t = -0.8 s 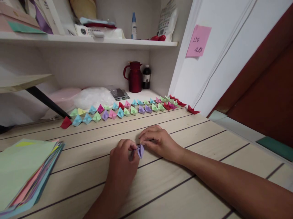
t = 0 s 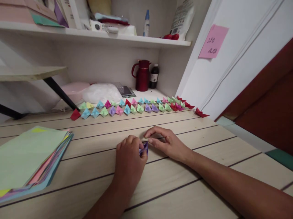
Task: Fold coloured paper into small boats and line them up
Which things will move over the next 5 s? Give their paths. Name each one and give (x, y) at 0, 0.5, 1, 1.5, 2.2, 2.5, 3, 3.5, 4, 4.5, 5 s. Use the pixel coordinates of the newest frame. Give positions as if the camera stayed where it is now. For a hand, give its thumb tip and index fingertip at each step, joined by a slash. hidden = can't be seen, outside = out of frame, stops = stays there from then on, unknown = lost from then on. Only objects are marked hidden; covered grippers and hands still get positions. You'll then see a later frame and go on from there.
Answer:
left hand: (139, 150)/(142, 149) (140, 150)/(142, 149) (139, 149)/(141, 149) (138, 150)/(141, 148) (138, 151)/(141, 143) (143, 150)/(143, 144) (142, 149)/(141, 150) (138, 145)/(138, 143) (144, 151)/(149, 143) (144, 152)/(148, 148) (145, 152)/(147, 150)
right hand: (150, 142)/(147, 140) (151, 148)/(142, 140) (150, 148)/(140, 142) (148, 148)/(144, 146) (149, 146)/(147, 145) (149, 145)/(148, 145) (149, 149)/(148, 146) (150, 149)/(147, 147) (149, 148)/(146, 145) (150, 147)/(148, 146) (150, 147)/(150, 146)

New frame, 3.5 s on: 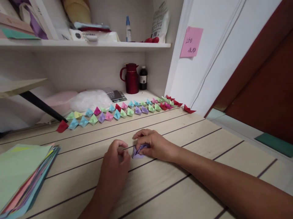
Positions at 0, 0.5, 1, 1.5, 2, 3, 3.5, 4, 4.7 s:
purple paper boat: (138, 151) (138, 151) (139, 152) (137, 152) (139, 151) (136, 145) (134, 145) (134, 147) (137, 143)
left hand: (126, 152)/(126, 149) (132, 157)/(137, 148) (133, 158)/(137, 152) (135, 157)/(137, 154) (134, 154)/(136, 153) (130, 151)/(132, 154) (127, 147)/(125, 142) (134, 150)/(136, 145) (134, 146)/(134, 150)
right hand: (140, 153)/(136, 152) (139, 152)/(135, 150) (139, 151)/(137, 151) (140, 151)/(139, 150) (145, 161)/(138, 151) (137, 147)/(142, 145) (137, 148)/(137, 134) (139, 146)/(131, 135) (137, 146)/(131, 134)

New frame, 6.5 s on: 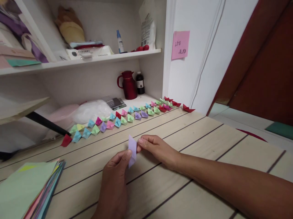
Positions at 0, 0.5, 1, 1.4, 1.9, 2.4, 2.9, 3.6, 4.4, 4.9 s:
purple paper boat: (132, 151) (135, 153) (133, 153) (132, 150) (135, 151) (134, 154) (132, 155) (136, 152) (138, 153) (142, 156)
left hand: (134, 152)/(135, 152) (136, 154)/(139, 153) (133, 151)/(138, 163) (132, 151)/(137, 157) (131, 153)/(133, 157) (131, 158)/(133, 159) (130, 160)/(131, 152) (130, 161)/(132, 155) (132, 161)/(136, 161) (134, 163)/(140, 163)
right hand: (138, 140)/(140, 153) (133, 157)/(135, 165) (133, 156)/(141, 170) (129, 170)/(136, 170) (134, 167)/(132, 156) (144, 161)/(138, 148) (142, 156)/(138, 153) (145, 151)/(142, 151) (147, 152)/(143, 153) (143, 156)/(142, 152)

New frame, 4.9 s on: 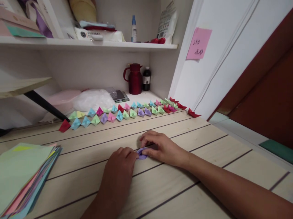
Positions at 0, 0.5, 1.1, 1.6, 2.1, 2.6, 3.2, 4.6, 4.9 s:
left hand: (133, 159)/(138, 160) (132, 159)/(139, 160) (135, 158)/(140, 162) (137, 161)/(141, 166) (140, 161)/(142, 154) (133, 156)/(139, 146) (137, 158)/(142, 154) (126, 154)/(132, 139) (133, 156)/(138, 147)
right hand: (144, 154)/(143, 149) (146, 157)/(140, 153) (147, 154)/(143, 153) (145, 153)/(145, 155) (147, 140)/(145, 137) (147, 143)/(143, 139) (156, 145)/(148, 139) (158, 162)/(148, 143) (153, 154)/(151, 146)

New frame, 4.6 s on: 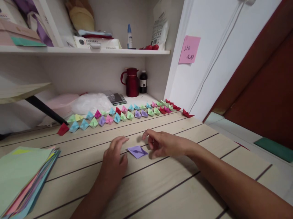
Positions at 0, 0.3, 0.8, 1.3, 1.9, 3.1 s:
purple paper boat: (137, 151) (137, 151) (138, 150) (139, 152) (142, 152) (141, 143)
left hand: (123, 154)/(128, 140) (130, 156)/(135, 147) (130, 154)/(133, 151) (131, 155)/(134, 156) (134, 157)/(139, 155) (131, 153)/(132, 141)
right hand: (153, 161)/(143, 143) (149, 153)/(147, 145) (148, 148)/(144, 145) (147, 148)/(146, 149) (151, 149)/(142, 140) (150, 145)/(150, 142)

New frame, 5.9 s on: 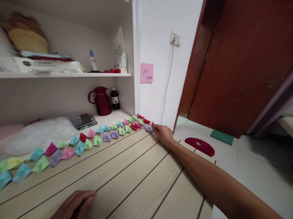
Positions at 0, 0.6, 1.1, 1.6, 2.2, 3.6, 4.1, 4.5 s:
right hand: (154, 130)/(153, 130) (154, 129)/(154, 130) (154, 130)/(155, 130) (155, 125)/(154, 131) (126, 164)/(121, 163) (106, 180)/(103, 175) stops

